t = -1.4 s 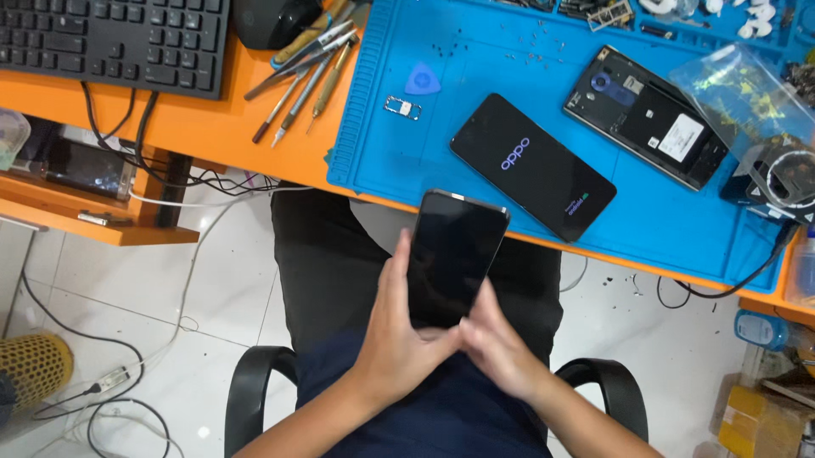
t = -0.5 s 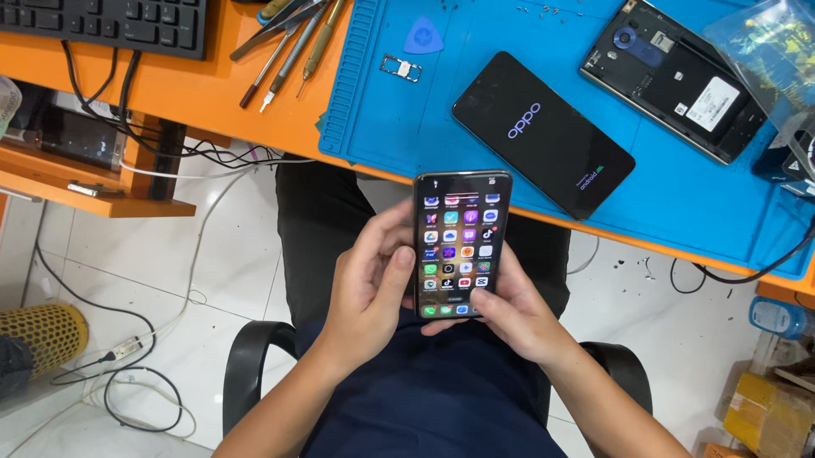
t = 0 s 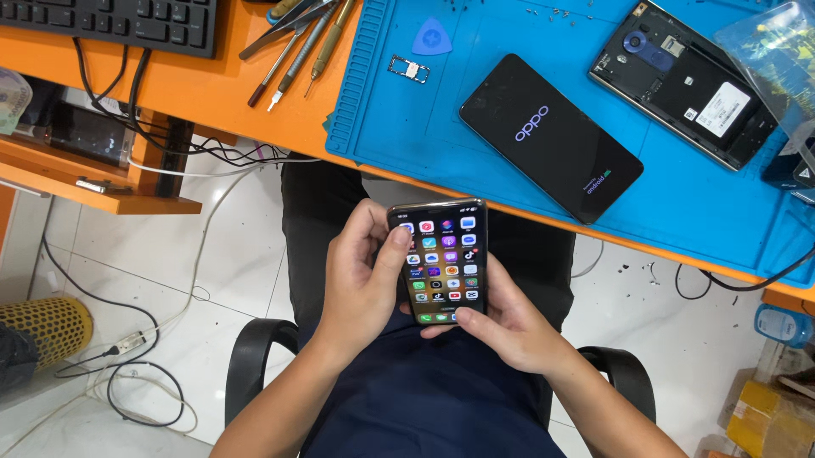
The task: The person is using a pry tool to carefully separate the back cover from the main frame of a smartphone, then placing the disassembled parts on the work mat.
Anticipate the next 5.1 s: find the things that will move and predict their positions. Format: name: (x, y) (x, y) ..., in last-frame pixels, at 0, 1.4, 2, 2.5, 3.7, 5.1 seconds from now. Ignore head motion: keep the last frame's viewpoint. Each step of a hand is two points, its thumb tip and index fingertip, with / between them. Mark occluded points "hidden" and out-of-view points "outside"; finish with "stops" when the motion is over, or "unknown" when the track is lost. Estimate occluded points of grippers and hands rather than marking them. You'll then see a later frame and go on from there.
black iPhone with notched screen: (443, 262) (465, 248) stops
left hand: (404, 235)/(407, 244) (439, 302)/(422, 205) (448, 290)/(424, 207) (460, 304)/(424, 205) (449, 310)/(418, 204) (455, 305)/(424, 208)
right hand: (458, 318)/(448, 243) (472, 330)/(487, 234) (470, 320)/(478, 242) (465, 323)/(476, 243) (476, 324)/(470, 250) (465, 328)/(479, 246)

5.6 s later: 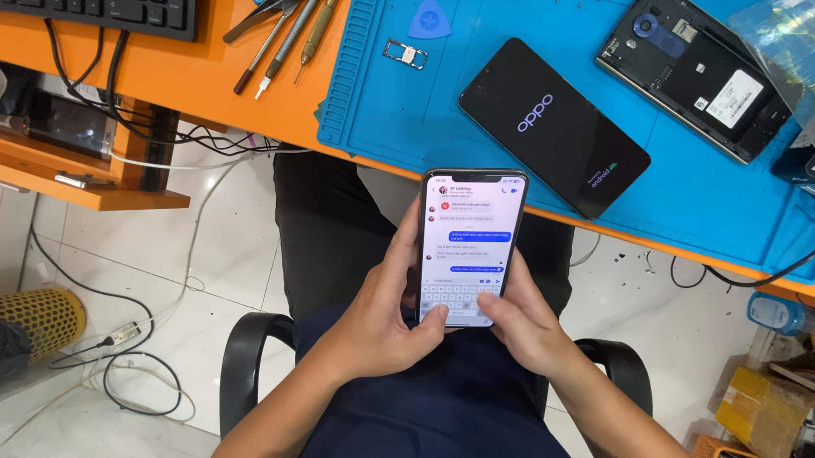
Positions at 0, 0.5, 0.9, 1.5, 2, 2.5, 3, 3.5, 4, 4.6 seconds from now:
left hand: (454, 311)/(420, 202) (454, 313)/(419, 200) (438, 304)/(416, 203) (443, 306)/(420, 202) (443, 308)/(420, 203) (448, 312)/(421, 204) (448, 322)/(420, 202) (437, 304)/(418, 202) (451, 311)/(422, 205) (449, 310)/(417, 206)
right hand: (482, 302)/(479, 239) (463, 322)/(478, 239) (472, 326)/(480, 244) (461, 325)/(476, 240) (479, 326)/(475, 250) (478, 324)/(474, 249) (466, 332)/(473, 248) (473, 333)/(477, 246) (484, 303)/(476, 245) (477, 322)/(480, 248)

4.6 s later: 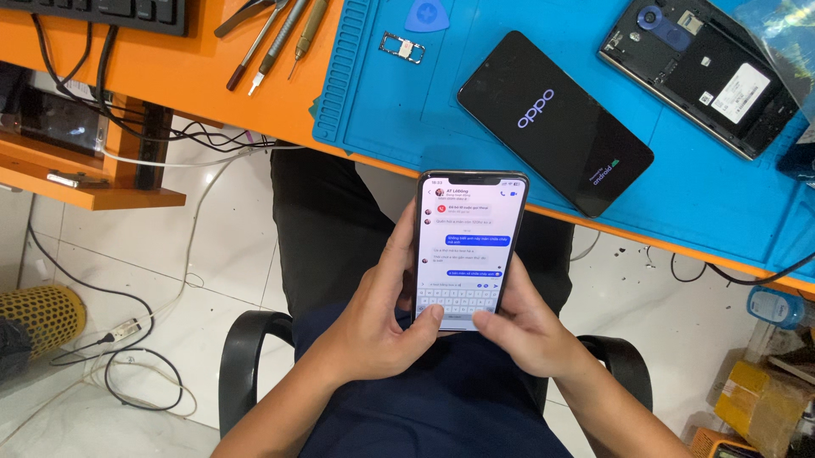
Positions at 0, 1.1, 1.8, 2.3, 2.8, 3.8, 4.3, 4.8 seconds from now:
black iPhone with notched screen: (466, 251) (461, 247) (443, 257) (468, 235) (466, 238) (466, 241) (454, 241) (396, 277)
left hand: (448, 311)/(414, 205) (422, 277)/(420, 204) (379, 232)/(406, 207) (382, 241)/(400, 205) (396, 247)/(440, 239) (387, 260)/(408, 249) (421, 279)/(362, 192) (441, 316)/(351, 198)
right hand: (476, 322)/(479, 246) (474, 319)/(470, 240) (446, 343)/(454, 235) (473, 309)/(473, 221) (470, 314)/(471, 231) (453, 331)/(468, 235) (459, 322)/(465, 243) (406, 344)/(406, 254)

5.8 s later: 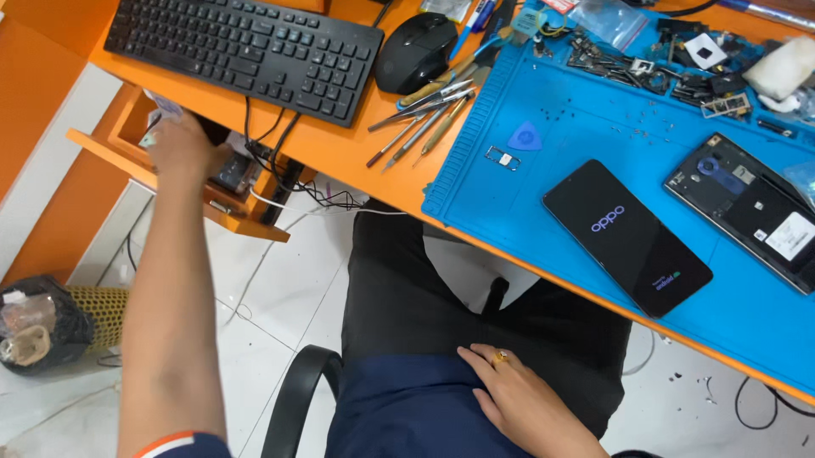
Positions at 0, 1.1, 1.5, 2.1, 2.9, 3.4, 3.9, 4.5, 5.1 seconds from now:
black iPhone with notched screen: (210, 130) (235, 159) stops
Oppo phone without back cover: (628, 238) (620, 230) (627, 225) (608, 243) (535, 298) (548, 300) (558, 300) (583, 282) (537, 295)
left hand: (237, 155)/(183, 127) (253, 216)/(228, 188) (385, 301)/(406, 300) (585, 328)/(579, 279) (545, 286)/(534, 194) (552, 306)/(546, 200) (561, 303)/(555, 253) (569, 303)/(551, 198) (519, 257)/(539, 227)
right hand: (478, 397)/(461, 355) (599, 278)/(643, 212) (591, 264)/(655, 193) (593, 281)/(597, 214) (589, 312)/(536, 292) (590, 306)/(556, 278) (594, 310)/(560, 284) (646, 294)/(558, 269) (583, 308)/(529, 292)

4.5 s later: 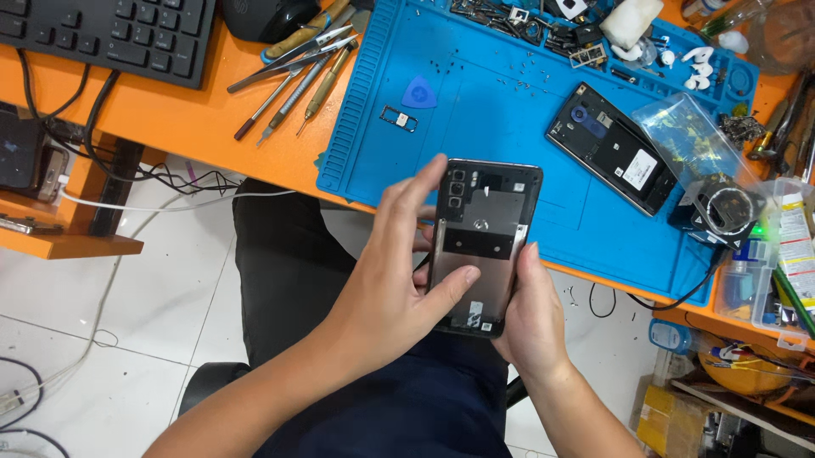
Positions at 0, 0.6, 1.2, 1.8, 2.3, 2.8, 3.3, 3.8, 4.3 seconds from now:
Oppo phone without back cover: (481, 248) (442, 270) (441, 269) (449, 265) (453, 256) (449, 264) (520, 221) (516, 231) (550, 204)
left hand: (474, 274)/(445, 168) (421, 237)/(436, 201) (415, 235)/(431, 206) (418, 229)/(425, 179) (446, 219)/(439, 225) (432, 222)/(420, 222) (468, 292)/(467, 301) (484, 319)/(475, 311) (483, 361)/(470, 353)
right hand: (533, 248)/(456, 236) (485, 274)/(432, 265) (482, 277)/(431, 270) (487, 270)/(438, 252) (489, 274)/(445, 250) (475, 272)/(429, 254) (570, 224)/(494, 186) (562, 233)/(488, 198) (589, 203)/(529, 184)

